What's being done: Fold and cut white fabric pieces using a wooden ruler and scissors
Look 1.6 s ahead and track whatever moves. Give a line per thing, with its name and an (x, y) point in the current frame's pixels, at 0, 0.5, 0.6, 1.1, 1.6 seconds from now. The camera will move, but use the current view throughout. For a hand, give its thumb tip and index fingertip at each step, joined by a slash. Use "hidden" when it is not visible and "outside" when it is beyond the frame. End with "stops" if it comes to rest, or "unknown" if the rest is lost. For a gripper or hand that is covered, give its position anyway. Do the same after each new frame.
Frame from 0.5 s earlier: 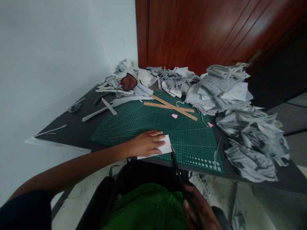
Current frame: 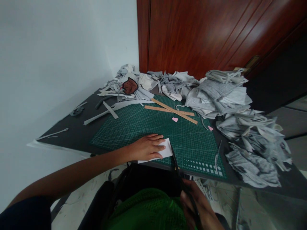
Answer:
right hand: (182, 190)/(180, 183) (182, 191)/(178, 183) (182, 192)/(177, 183) (182, 192)/(179, 184) (178, 179)/(177, 175)

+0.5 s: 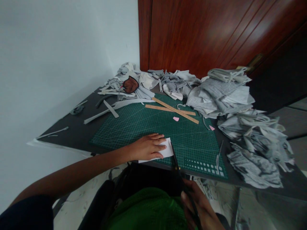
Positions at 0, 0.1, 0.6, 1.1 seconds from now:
right hand: (183, 191)/(179, 183) (183, 193)/(178, 183) (183, 192)/(180, 184) (179, 180)/(178, 174)

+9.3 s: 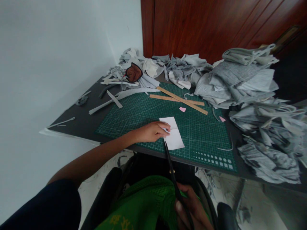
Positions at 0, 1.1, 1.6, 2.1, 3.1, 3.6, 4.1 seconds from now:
white fabric piece: (172, 134) (172, 133) (172, 133) (172, 134) (168, 134) (165, 135) (164, 128)
large black scissors: hidden hidden hidden (199, 177) (211, 131) stops
left hand: (167, 135)/(169, 141) (167, 135)/(169, 141) (167, 135)/(169, 140) (166, 145)/(171, 139) (164, 117)/(161, 115) (167, 124)/(167, 118) (170, 111)/(169, 113)

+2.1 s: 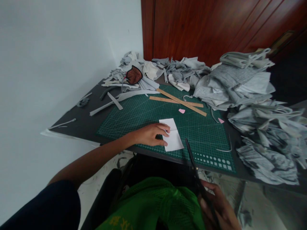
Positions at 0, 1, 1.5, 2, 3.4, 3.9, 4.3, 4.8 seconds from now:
white fabric piece: (172, 135) (168, 136) (165, 136) (163, 129) (164, 108) (166, 108) (165, 109) (169, 105)
large black scissors: (198, 178) (210, 132) stops
left hand: (166, 146)/(170, 141) (163, 118)/(160, 117) (167, 126)/(167, 120) (169, 112)/(169, 115) (162, 94)/(166, 98) (164, 95)/(171, 101) (157, 91)/(169, 102) (165, 99)/(169, 102)
right hand: (202, 193)/(200, 180) (181, 153)/(170, 144) unknown

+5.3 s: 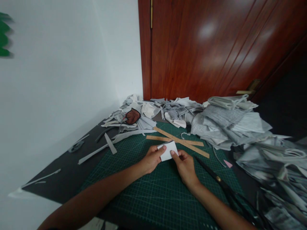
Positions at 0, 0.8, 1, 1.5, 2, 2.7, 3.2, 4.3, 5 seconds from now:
white fabric piece: (168, 151) (169, 156) (170, 156) (171, 158) (170, 160) (169, 161) (169, 157) (167, 151) (165, 146)
left hand: (167, 147)/(171, 147) (170, 150)/(172, 154) (170, 150)/(171, 153) (171, 152)/(169, 153) (170, 152)/(166, 157) (170, 151)/(168, 154) (167, 147)/(161, 155) (164, 144)/(160, 150) (160, 140)/(159, 145)
right hand: (171, 151)/(172, 158) (174, 150)/(173, 151) (175, 149)/(173, 152) (176, 149)/(173, 152) (170, 153)/(171, 147) (169, 155)/(171, 158) (177, 149)/(173, 154) (172, 150)/(174, 158) (164, 160)/(167, 167)

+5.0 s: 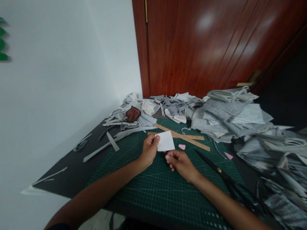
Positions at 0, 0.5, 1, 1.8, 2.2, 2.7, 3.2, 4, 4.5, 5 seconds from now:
white fabric piece: (165, 141) (168, 148) (171, 151) (171, 149) (169, 149) (170, 147) (172, 154) (172, 158) (172, 158) (167, 149)
left hand: (160, 135)/(159, 141) (165, 141)/(160, 146) (167, 143)/(162, 149) (170, 147)/(165, 151) (173, 150)/(170, 150) (168, 143)/(168, 149) (173, 150)/(168, 154) (174, 150)/(169, 150) (172, 148)/(165, 152) (167, 141)/(161, 145)
right hand: (165, 154)/(168, 161) (175, 145)/(173, 143) (177, 145)/(175, 150) (174, 150)/(173, 147) (176, 154)/(166, 149) (178, 154)/(167, 147) (173, 150)/(174, 142) (173, 149)/(169, 153) (171, 150)/(170, 150) (168, 157)/(164, 152)

